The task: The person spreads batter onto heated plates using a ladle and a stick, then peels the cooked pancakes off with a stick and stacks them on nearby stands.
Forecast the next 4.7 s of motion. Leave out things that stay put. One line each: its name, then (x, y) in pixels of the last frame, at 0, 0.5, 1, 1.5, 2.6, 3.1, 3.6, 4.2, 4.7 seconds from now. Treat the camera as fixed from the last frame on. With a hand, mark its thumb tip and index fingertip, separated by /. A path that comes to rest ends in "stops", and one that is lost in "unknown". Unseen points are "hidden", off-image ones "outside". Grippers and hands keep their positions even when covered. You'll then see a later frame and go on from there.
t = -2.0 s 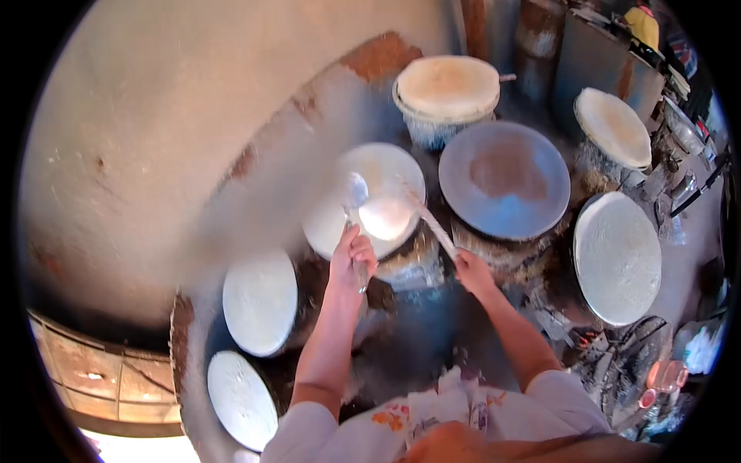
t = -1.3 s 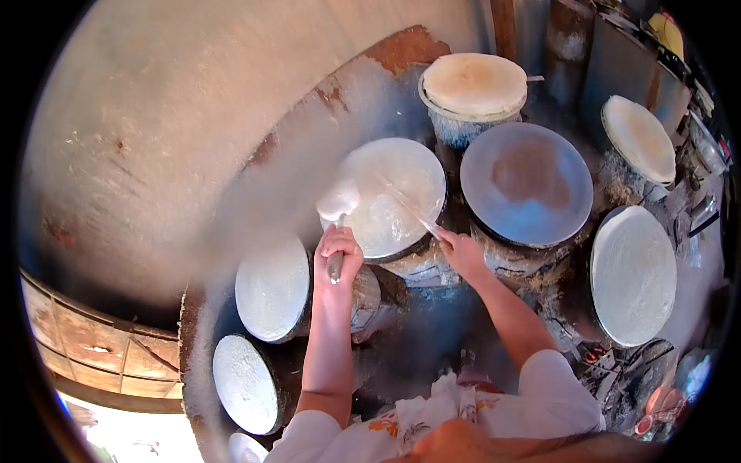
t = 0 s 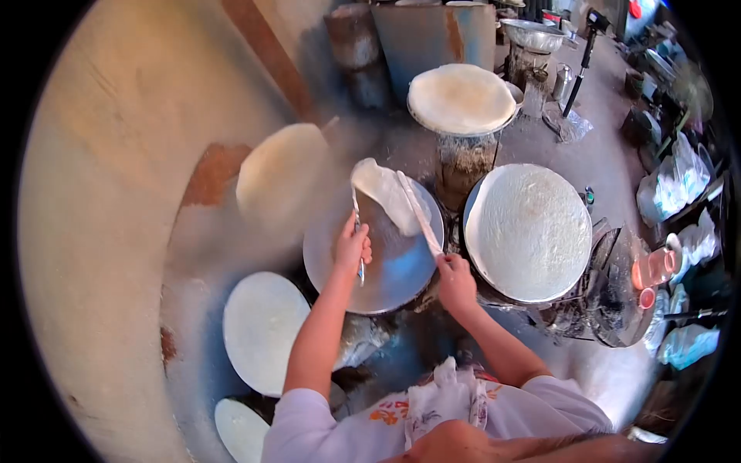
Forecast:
metal ladle: (357, 213) (320, 238) (312, 270) (312, 268) (366, 312) (377, 320) (292, 338) (276, 395) (316, 331)
long flat spreading stick: (421, 218) (378, 214) (381, 228) (374, 199) (349, 223) (413, 245) (337, 324) (396, 311) (430, 263)
left hand: (366, 228)/(355, 213) (336, 261)/(324, 246) (339, 289)/(320, 280) (344, 287)/(321, 278) (405, 346)/(378, 337) (410, 341)/(383, 331) (324, 367)/(300, 344) (309, 421)/(281, 394) (353, 368)/(324, 337)
right hand: (441, 272)/(437, 256) (417, 255)/(409, 245) (424, 253)/(413, 247) (415, 219)/(409, 218) (401, 218)/(391, 216) (461, 222)/(447, 222) (367, 340)/(366, 328) (398, 335)/(395, 326) (450, 300)/(442, 290)

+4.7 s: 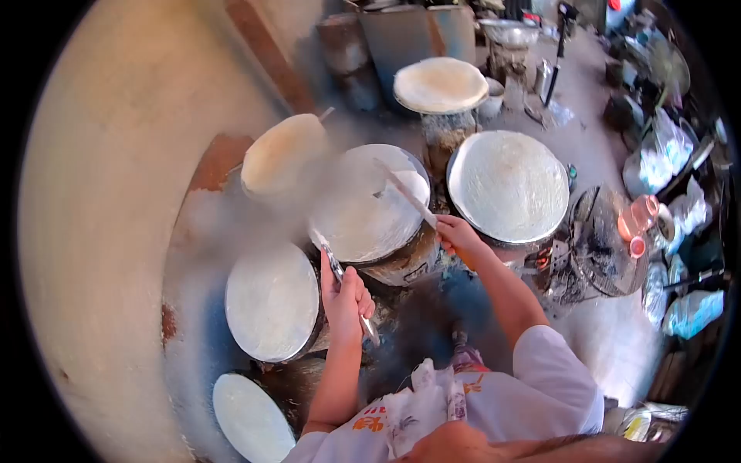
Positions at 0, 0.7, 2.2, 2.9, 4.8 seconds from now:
metal ladle: (318, 238) (378, 164) (417, 255) (456, 215) (375, 165)
long flat spreading stick: (417, 205) (415, 181) (430, 164) (443, 160) (440, 114)
thin round pancake: (508, 186) (508, 186) (508, 186) (512, 189) (449, 71)
left hand: (351, 273)/(325, 250) (393, 188)/(375, 177) (419, 271)/(435, 292) (451, 231)/(470, 242) (376, 188)/(391, 194)
right hand: (438, 236)/(431, 231) (440, 193)/(432, 188) (473, 179)/(470, 176) (467, 146)/(465, 142) (470, 100)/(468, 97)

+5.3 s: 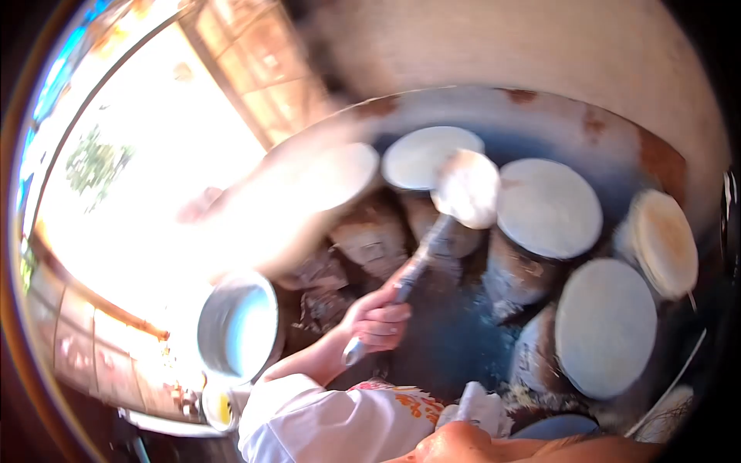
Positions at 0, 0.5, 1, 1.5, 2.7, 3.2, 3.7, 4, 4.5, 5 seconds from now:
metal ladle: (431, 241) (238, 309) (259, 314) (199, 285) (203, 244) (257, 204) (262, 204) (256, 207) (243, 222) (229, 234)
long flat spreading stick: (671, 382) (256, 290) (258, 299) (226, 280) (233, 237) (296, 216) (279, 201) (272, 202) (276, 203) (261, 206)
left hand: (387, 277)/(369, 306) (244, 312)/(241, 309) (261, 312)/(263, 314) (200, 290)/(201, 297) (202, 255)/(202, 257) (254, 210)/(251, 216) (261, 208)/(263, 204) (258, 211)/(258, 208) (247, 233)/(244, 226) (229, 242)/(228, 248)
right hand: (619, 428)/(625, 426) (280, 295)/(275, 293) (270, 297)/(269, 297) (238, 279)/(235, 278) (241, 259)/(242, 249) (298, 237)/(302, 228) (289, 223)/(288, 216) (284, 222)/(282, 217) (284, 222)/(283, 219) (271, 221)/(269, 220)

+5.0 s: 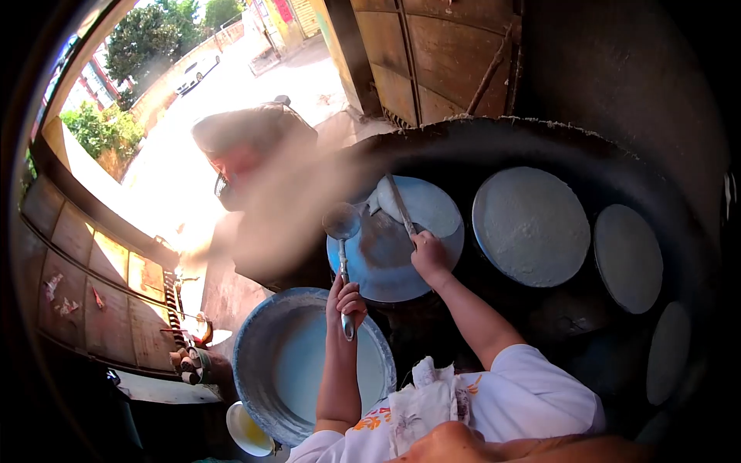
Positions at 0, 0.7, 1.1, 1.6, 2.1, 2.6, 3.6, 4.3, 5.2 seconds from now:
metal ladle: (343, 259) (347, 253) (333, 257) (329, 266) (335, 272) (279, 331) (264, 355) (412, 243) (405, 274)
long flat spreading stick: (402, 208) (390, 219) (384, 221) (376, 223) (411, 242) (398, 269) (428, 302) (446, 256) (427, 277)
left hand: (338, 272)/(339, 291) (351, 278)/(350, 262) (347, 281)/(337, 266) (348, 283)/(328, 271) (344, 291)/(356, 314) (302, 353)/(285, 327) (283, 376)/(261, 343) (422, 293)/(405, 260) (414, 274)/(412, 285)
right hand: (417, 244)/(412, 240) (429, 234)/(420, 232) (430, 228)/(423, 226) (427, 223)/(415, 221) (459, 235)/(446, 233) (421, 303)/(416, 293) (435, 330)/(436, 317) (475, 284)/(473, 270) (443, 305)/(437, 301)

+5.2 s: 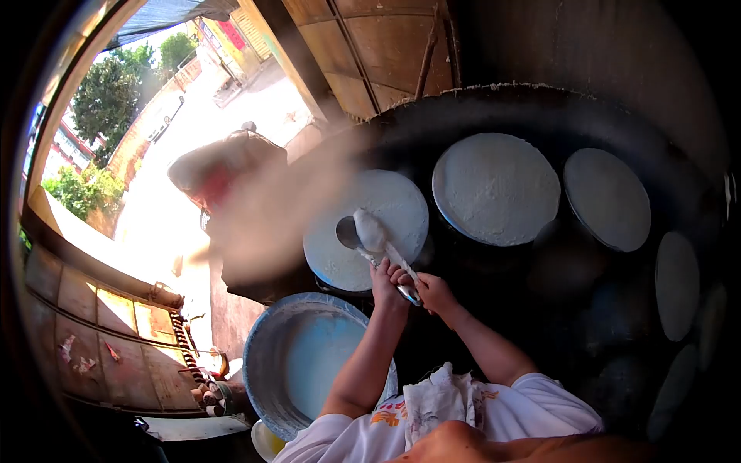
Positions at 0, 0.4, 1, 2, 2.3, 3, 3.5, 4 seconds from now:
metal ladle: (370, 257) (324, 245) outside hidden hidden hidden hidden hidden
long flat spreading stick: (396, 257) (378, 260) (457, 386) hidden hidden hidden hidden hidden
left hand: (380, 256)/(380, 266) (322, 261)/(324, 286) outside unknown
right hand: (417, 281)/(412, 278) (421, 271)/(415, 259) (469, 424)/(476, 410) outside unknown

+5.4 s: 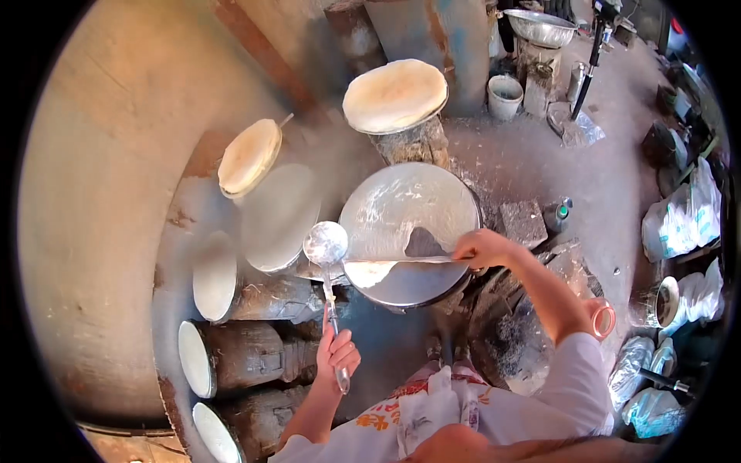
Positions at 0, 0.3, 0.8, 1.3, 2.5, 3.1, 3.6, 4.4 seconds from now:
metal ladle: (329, 292) (326, 280) (214, 344) (212, 338) (388, 252) (374, 267) (387, 302) outside
long flat spreading stick: (408, 259) (418, 281) (350, 308) (369, 318) (460, 233) (465, 248) (419, 297) (282, 462)
left hand: (329, 326)/(328, 305) (315, 305)/(318, 321) (225, 369)/(216, 334) (234, 366)/(218, 338) (395, 298)/(382, 262) (368, 272)/(365, 286) (399, 306)/(395, 312) outside
right hand: (471, 260)/(459, 254) (476, 302)/(465, 295) (346, 335)/(352, 325) (379, 357)/(385, 346) (491, 268)/(486, 252) (490, 290)/(487, 277) (439, 339)/(438, 328) (296, 445)/(291, 445)

